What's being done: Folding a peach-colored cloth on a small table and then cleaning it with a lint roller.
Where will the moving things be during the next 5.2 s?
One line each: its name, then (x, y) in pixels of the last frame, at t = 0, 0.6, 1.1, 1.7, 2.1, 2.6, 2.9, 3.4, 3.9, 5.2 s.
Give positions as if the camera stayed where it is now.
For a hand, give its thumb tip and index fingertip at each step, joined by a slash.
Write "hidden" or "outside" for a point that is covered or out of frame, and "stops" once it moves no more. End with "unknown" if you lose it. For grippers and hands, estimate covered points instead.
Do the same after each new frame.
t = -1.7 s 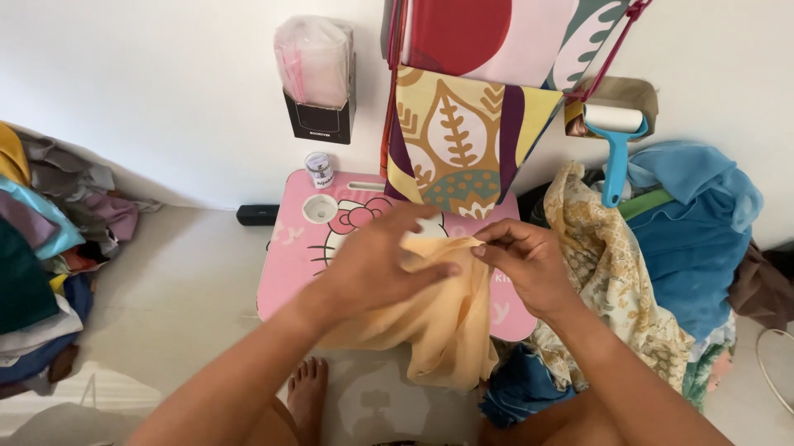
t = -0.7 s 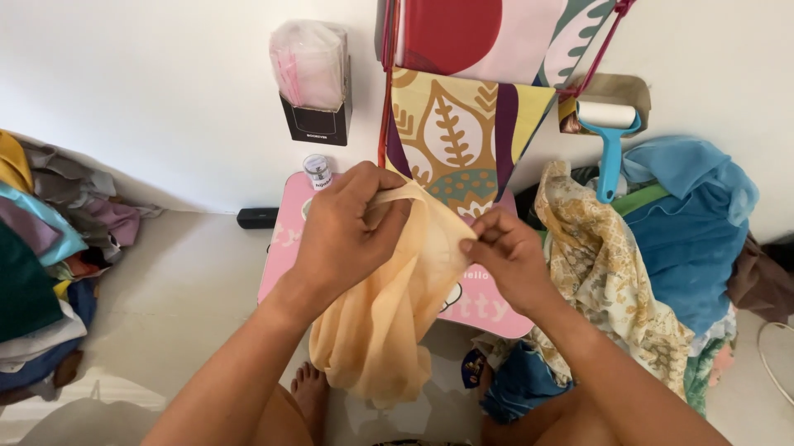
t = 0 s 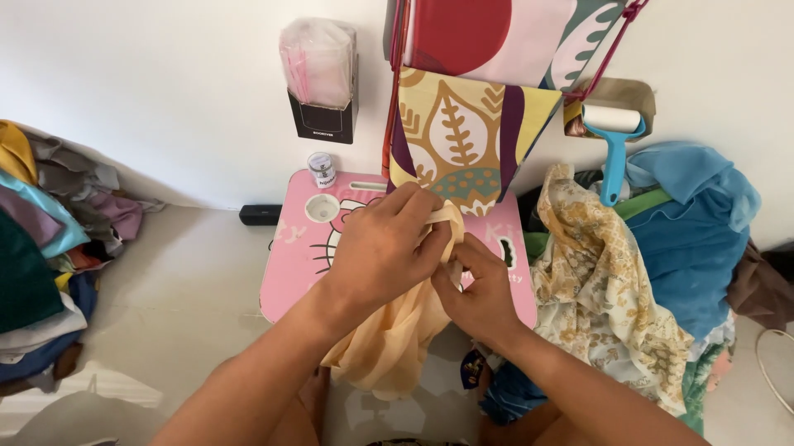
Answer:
peach-colored cloth: (391, 322) (382, 299) (365, 274) (347, 259) (359, 258) (370, 262) (361, 263) (364, 257) (381, 260) (428, 303)
left hand: (436, 217)/(440, 207) (400, 194)/(402, 181) (276, 155)/(283, 155) (168, 134)/(182, 148) (174, 137)/(188, 145) (199, 135)/(207, 141) (192, 134)/(201, 139) (196, 135)/(203, 139) (228, 158)/(232, 158) (443, 231)/(449, 224)
right hand: (438, 262)/(435, 269) (420, 291)/(416, 293) (460, 274)/(456, 273) (488, 268)/(483, 264) (517, 260)/(514, 253) (522, 261)/(500, 244) (512, 265)/(511, 258) (522, 251)/(529, 251) (557, 234)/(559, 227) (477, 265)/(467, 243)

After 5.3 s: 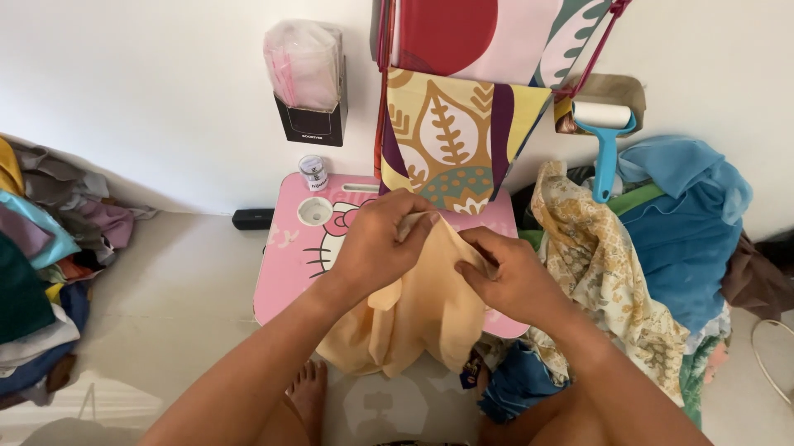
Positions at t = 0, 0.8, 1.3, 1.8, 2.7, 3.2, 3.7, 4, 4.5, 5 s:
peach-colored cloth: (416, 304) (385, 296) (392, 301) (392, 309) (394, 309) (393, 309) stops
left hand: (427, 221)/(434, 214) (400, 197)/(402, 201) (415, 211)/(420, 206) (425, 229)/(427, 229) (427, 245)/(425, 244) (414, 241)/(418, 240) (420, 244)/(423, 245) (412, 234)/(418, 234) (416, 236)/(421, 237) (417, 240)/(421, 242)
right hand: (466, 267)/(454, 244) (433, 334)/(402, 329) (428, 271)/(430, 266) (439, 256)/(442, 251) (444, 250)/(439, 258) (448, 254)/(441, 249) (445, 261)/(442, 252) (448, 264)/(452, 253) (450, 265)/(437, 262) (446, 263)/(440, 259)

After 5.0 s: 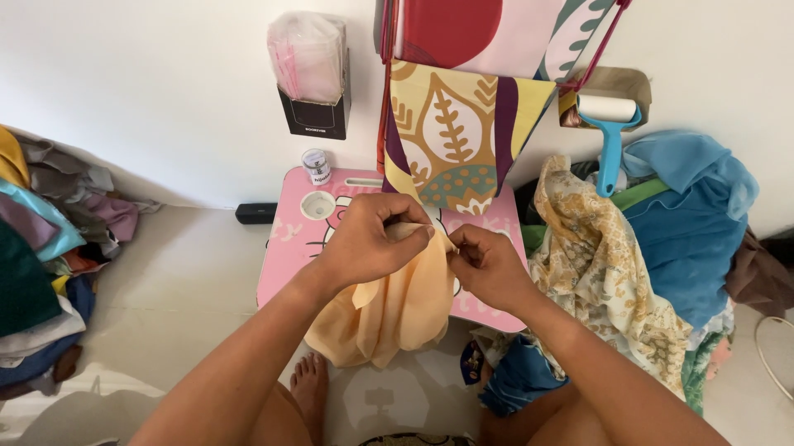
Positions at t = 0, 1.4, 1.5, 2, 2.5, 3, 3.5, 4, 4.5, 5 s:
peach-colored cloth: (391, 301) (388, 292) (388, 296) (389, 285) (393, 287) (384, 287) (382, 287) (384, 292) (381, 303) (386, 312)
left hand: (421, 235)/(425, 237) (412, 216)/(418, 215) (410, 214)/(417, 213) (392, 200)/(400, 198) (403, 207)/(409, 205) (394, 206)/(402, 202) (396, 205)/(403, 203) (409, 215)/(414, 213) (410, 233)/(415, 235) (423, 251)/(424, 253)
right hand: (450, 259)/(443, 254) (457, 268)/(449, 260) (453, 269)/(448, 262) (463, 253)/(457, 249) (461, 237)/(463, 247) (461, 248)/(459, 245) (454, 250)/(452, 245) (454, 256)/(451, 252) (454, 266)/(450, 265) (445, 261)/(441, 248)

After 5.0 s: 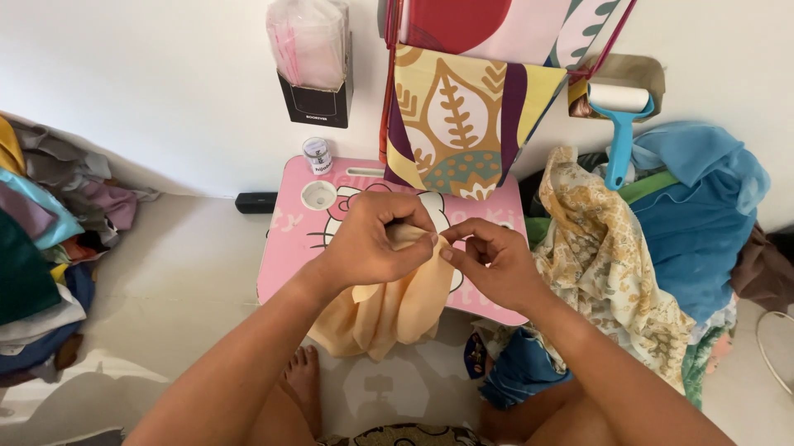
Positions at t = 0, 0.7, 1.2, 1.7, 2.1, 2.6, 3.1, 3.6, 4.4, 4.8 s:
peach-colored cloth: (387, 304) (392, 304) (388, 295) (387, 282) (386, 281) (384, 273) (380, 279) (379, 277) (368, 291) (368, 288)
left hand: (426, 242)/(427, 244) (430, 248)/(430, 252) (413, 230)/(413, 234) (399, 210)/(406, 210) (401, 199)/(407, 198) (393, 187)/(397, 187) (400, 195)/(405, 195) (395, 193)/(400, 193) (393, 212)/(404, 211) (377, 222)/(406, 212)
right hand: (447, 253)/(444, 239) (452, 261)/(445, 257) (461, 265)/(454, 265) (460, 254)/(452, 249) (461, 245)/(456, 239) (469, 233)/(462, 222) (455, 235)/(451, 220) (434, 267)/(436, 257) (425, 296)/(407, 302) (421, 265)/(414, 264)

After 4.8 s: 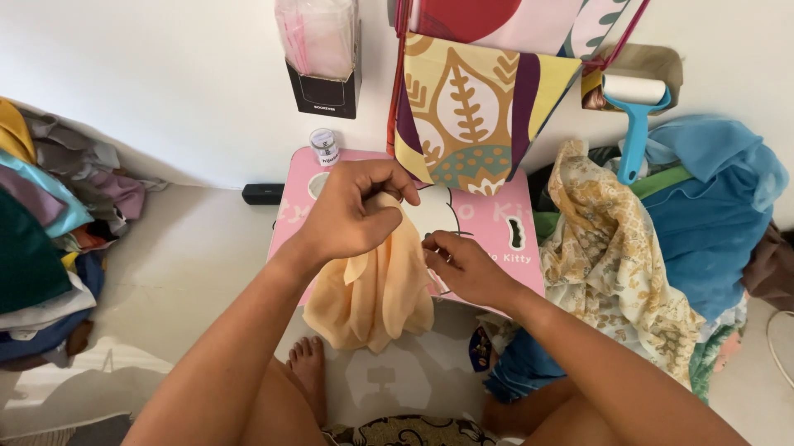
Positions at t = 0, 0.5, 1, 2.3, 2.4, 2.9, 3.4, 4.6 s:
peach-colored cloth: (375, 281) (368, 272) (366, 273) (371, 280) (372, 277) (377, 260) (389, 260) (424, 256)
left hand: (385, 214)/(414, 205) (368, 190)/(390, 175) (367, 184)/(383, 174) (382, 222)/(402, 214) (379, 220)/(398, 212) (332, 200)/(354, 190) (330, 195)/(340, 186) (377, 182)/(382, 188)
right hand: (427, 259)/(420, 258) (409, 294)/(409, 282) (402, 290)/(407, 264) (409, 263)/(405, 260) (417, 257)/(413, 254) (470, 233)/(473, 227) (513, 213)/(516, 204) (583, 201)/(586, 170)

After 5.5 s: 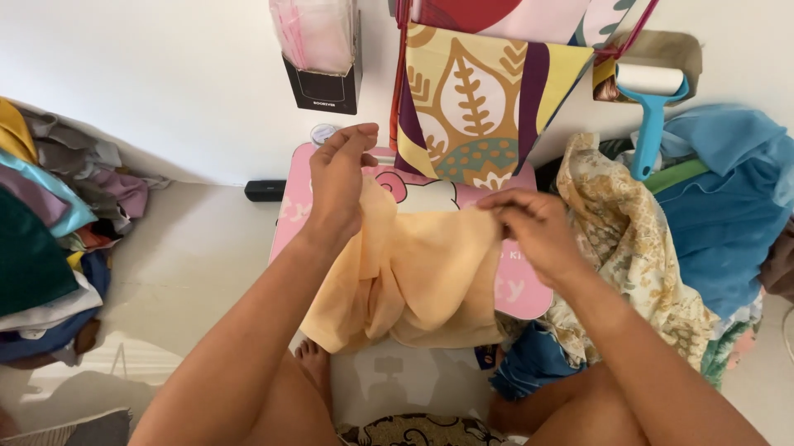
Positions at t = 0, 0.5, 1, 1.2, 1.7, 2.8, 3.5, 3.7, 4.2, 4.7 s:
peach-colored cloth: (407, 273) (403, 291) (414, 288) (415, 288) (415, 295) (421, 297) (420, 302) stops
left hand: (371, 138)/(379, 130) (439, 174)/(454, 155) (448, 217)/(463, 184) (449, 223)/(466, 179) (465, 235)/(481, 208) (451, 240)/(460, 234) (459, 246)/(462, 240) (457, 247)/(460, 240) stops
right hand: (497, 213)/(480, 200) (435, 241)/(427, 223) (466, 228)/(460, 221) (472, 226)/(465, 218) (465, 230)/(461, 223) (489, 230)/(491, 210) (478, 232)/(478, 209) (476, 230)/(478, 208) (476, 237)/(475, 221) (476, 232)/(480, 230)

